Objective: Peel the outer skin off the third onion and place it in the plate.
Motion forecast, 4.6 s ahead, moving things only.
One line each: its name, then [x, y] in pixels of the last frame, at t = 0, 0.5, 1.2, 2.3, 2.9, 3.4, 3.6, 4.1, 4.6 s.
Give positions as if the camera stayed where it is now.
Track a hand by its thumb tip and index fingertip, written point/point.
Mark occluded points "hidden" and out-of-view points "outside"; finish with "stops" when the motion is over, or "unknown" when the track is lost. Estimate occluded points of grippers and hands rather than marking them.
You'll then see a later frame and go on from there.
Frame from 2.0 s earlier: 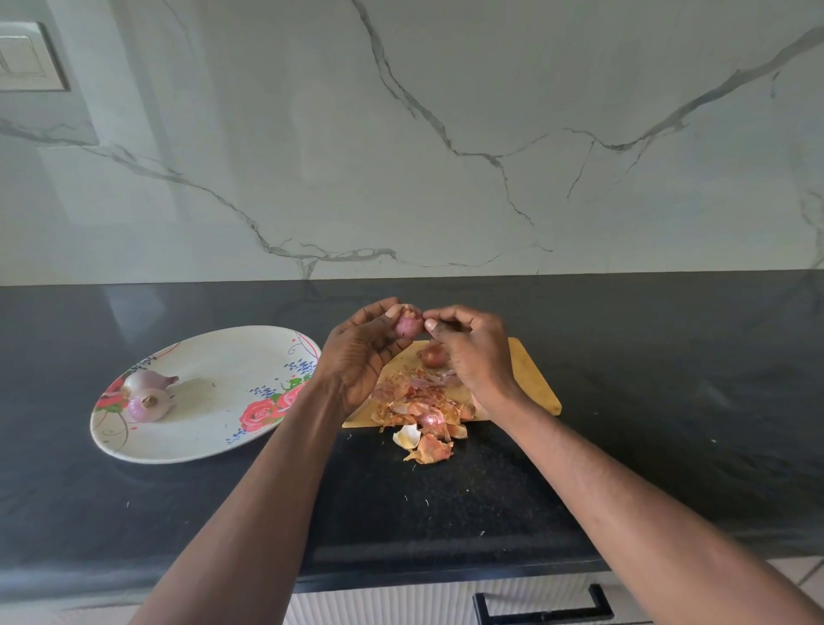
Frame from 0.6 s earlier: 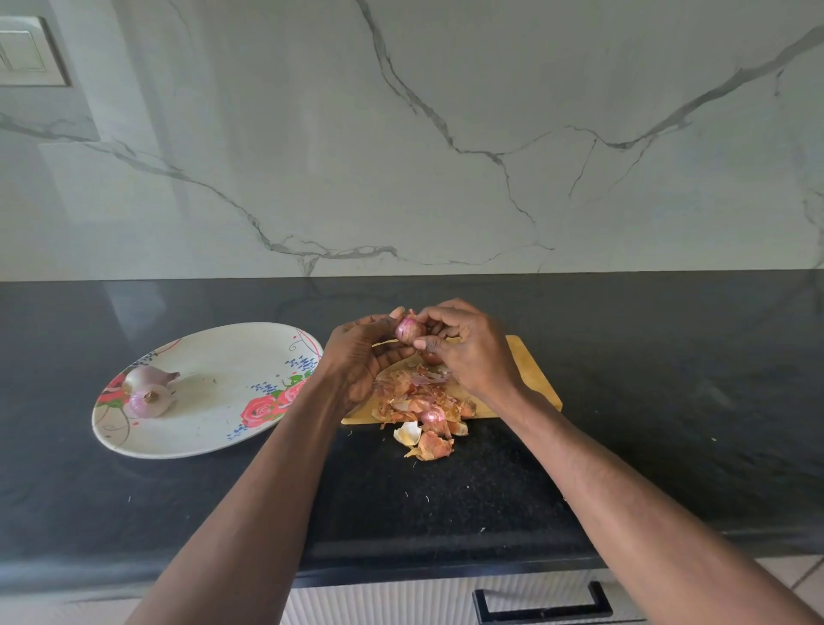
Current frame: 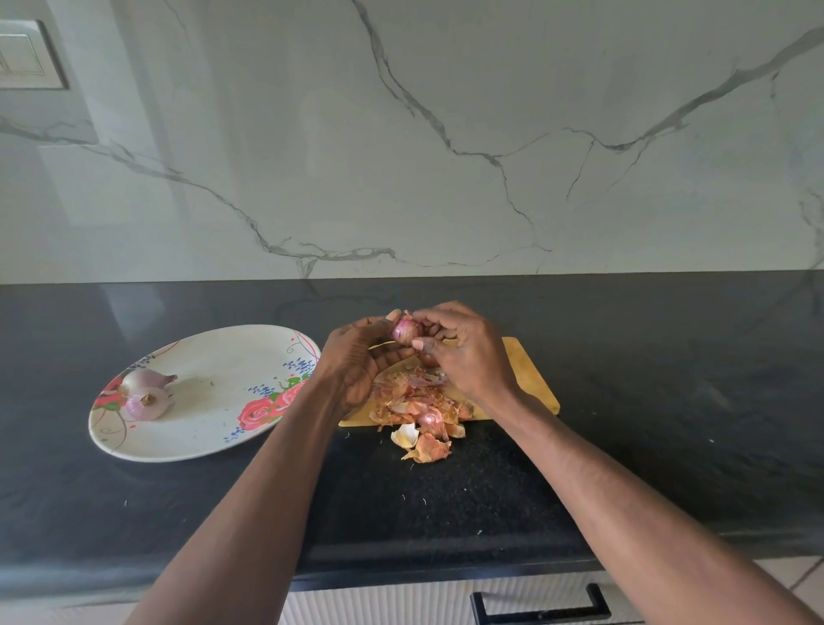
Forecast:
left hand: [399, 326]/[404, 326] [400, 323]/[402, 323] [399, 327]/[403, 329] [414, 329]/[412, 326] [410, 329]/[409, 330] [409, 324]/[404, 321] [416, 327]/[404, 324] [405, 322]/[404, 322] [409, 331]/[408, 329]
right hand: [415, 343]/[414, 315] [424, 334]/[418, 318] [424, 335]/[421, 324] [419, 330]/[422, 339] [419, 341]/[424, 342] [426, 332]/[428, 334] [430, 336]/[429, 342] [441, 332]/[437, 342] [434, 331]/[432, 330]

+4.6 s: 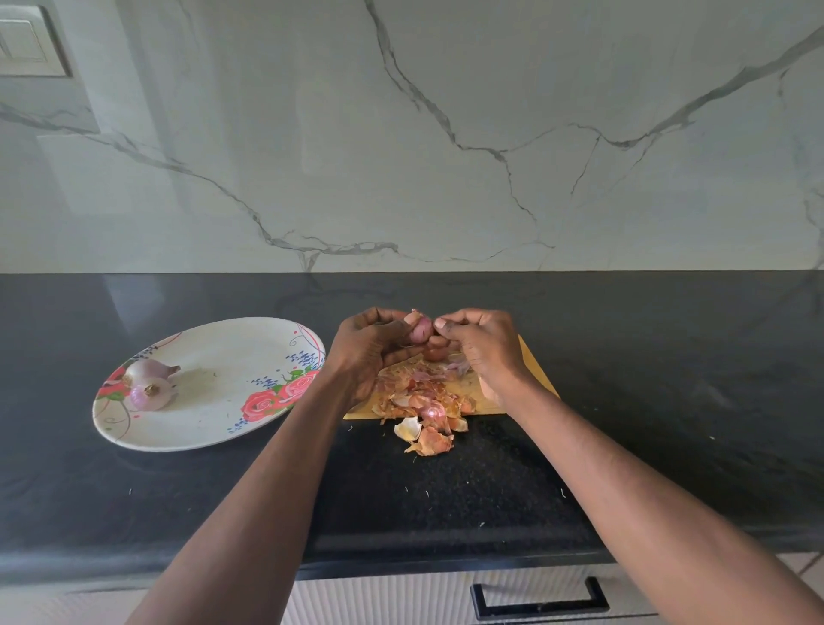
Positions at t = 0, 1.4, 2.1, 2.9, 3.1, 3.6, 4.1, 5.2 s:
small red onion: [420, 329] [414, 323] [430, 312] [428, 309] [428, 308] [423, 314] [420, 315] [429, 305]
left hand: [412, 325]/[412, 323] [404, 304]/[410, 320] [415, 318]/[419, 311] [416, 310]/[417, 308] [408, 313]/[415, 307] [407, 314]/[411, 306] [398, 315]/[406, 312] [373, 319]/[382, 317]
right hand: [438, 326]/[435, 324] [426, 320]/[425, 314] [430, 316]/[431, 315] [429, 324]/[426, 298] [425, 324]/[429, 294] [426, 337]/[423, 296] [425, 338]/[420, 298] [432, 322]/[428, 294]

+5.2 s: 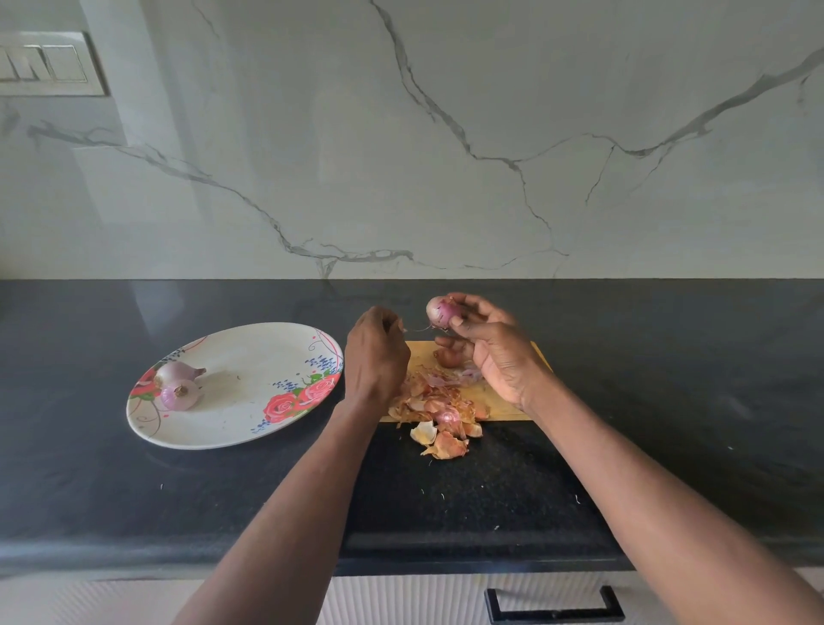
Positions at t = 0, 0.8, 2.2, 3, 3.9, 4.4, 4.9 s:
small red onion: [444, 312] [442, 325] [429, 330] [425, 329] [427, 328] [410, 317] [431, 331]
left hand: [390, 325]/[398, 323] [428, 324]/[433, 320] [414, 326]/[422, 327] [415, 327]/[421, 329] [417, 322]/[423, 326] [397, 314]/[411, 314] [421, 328]/[431, 325]
right hand: [447, 328]/[443, 302] [451, 321]/[446, 313] [434, 342]/[438, 332] [433, 344]/[433, 333] [444, 334]/[443, 336] [441, 334]/[438, 321] [446, 329]/[445, 330]

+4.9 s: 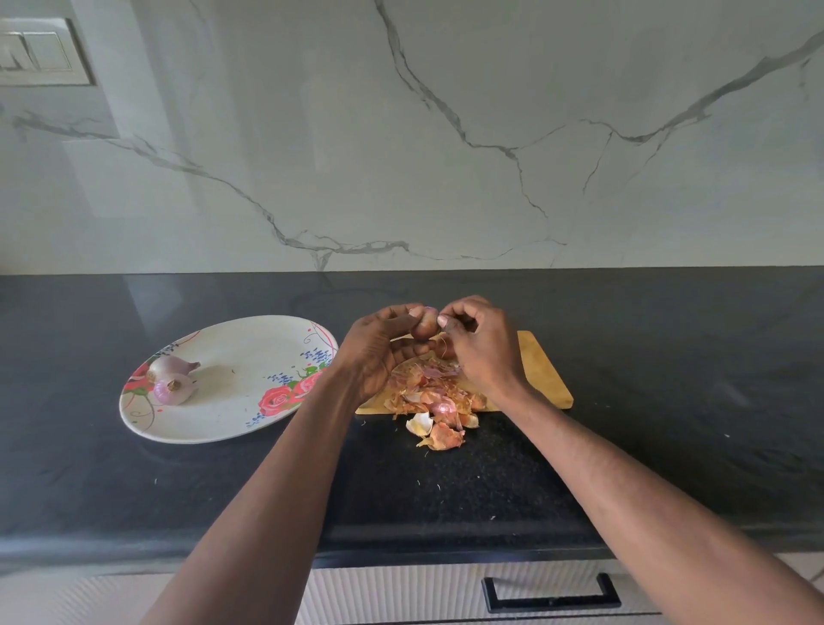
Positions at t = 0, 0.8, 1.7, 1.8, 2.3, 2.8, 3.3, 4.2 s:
left hand: [416, 319]/[426, 316] [413, 311]/[425, 303] [418, 311]/[423, 325] [419, 313]/[424, 326] [432, 314]/[432, 340] [412, 320]/[430, 317] [412, 311]/[423, 301] [413, 314]/[426, 304]
right hand: [441, 320]/[440, 321] [445, 310]/[444, 302] [441, 329]/[438, 333] [441, 331]/[439, 335] [442, 339]/[449, 351] [447, 318]/[447, 329] [441, 317]/[440, 310] [448, 317]/[448, 318]

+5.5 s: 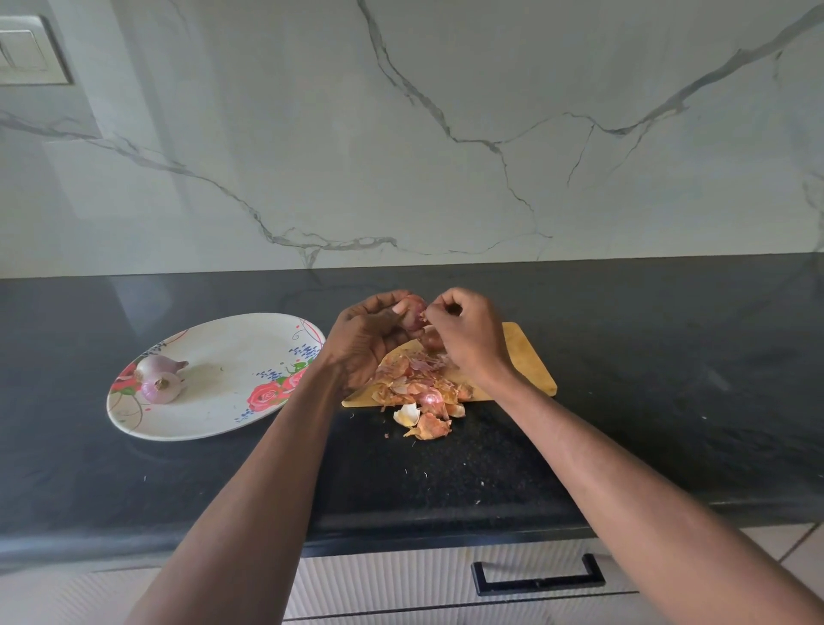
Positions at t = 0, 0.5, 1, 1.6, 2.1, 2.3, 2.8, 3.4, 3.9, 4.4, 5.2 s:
small red onion: [412, 313] [406, 305] [411, 311] [403, 312] [410, 310] [412, 310] [416, 314] [411, 311] [390, 305] [396, 313] [400, 310]
left hand: [402, 314]/[413, 303] [396, 310]/[404, 292] [405, 314]/[413, 300] [396, 302]/[410, 303] [404, 307]/[408, 302] [407, 309]/[406, 303] [406, 312]/[421, 308] [399, 299]/[415, 305] [379, 289]/[411, 303] [391, 286]/[409, 319] [392, 288]/[417, 324]
right hand: [426, 309]/[429, 321] [423, 309]/[427, 294] [426, 309]/[428, 314] [416, 312]/[420, 290] [419, 308]/[419, 306] [424, 306]/[422, 308] [432, 308]/[427, 318] [433, 306]/[434, 309] [455, 300]/[454, 301] [413, 316]/[410, 286] [424, 307]/[420, 310]

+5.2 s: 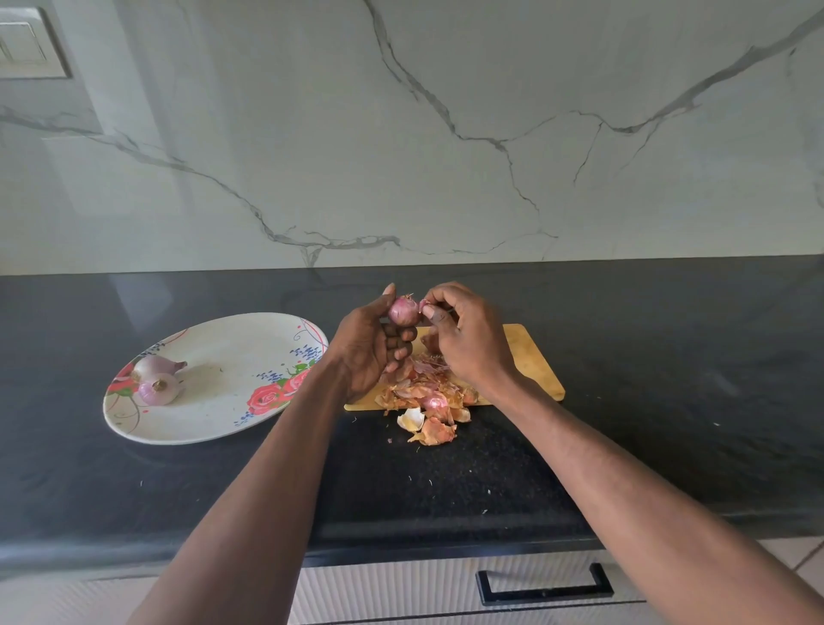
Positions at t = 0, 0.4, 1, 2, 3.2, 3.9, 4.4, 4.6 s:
left hand: [396, 289]/[421, 326] [389, 284]/[409, 313] [403, 289]/[409, 315] [405, 293]/[415, 332] [403, 301]/[412, 312] [386, 294]/[406, 310] [400, 308]/[422, 309] [401, 304]/[420, 312]
right hand: [429, 308]/[425, 311] [433, 311]/[427, 311] [420, 315]/[421, 314] [424, 311]/[425, 320] [424, 301]/[427, 309] [433, 312]/[434, 308] [422, 316]/[427, 324] [427, 323]/[428, 327]

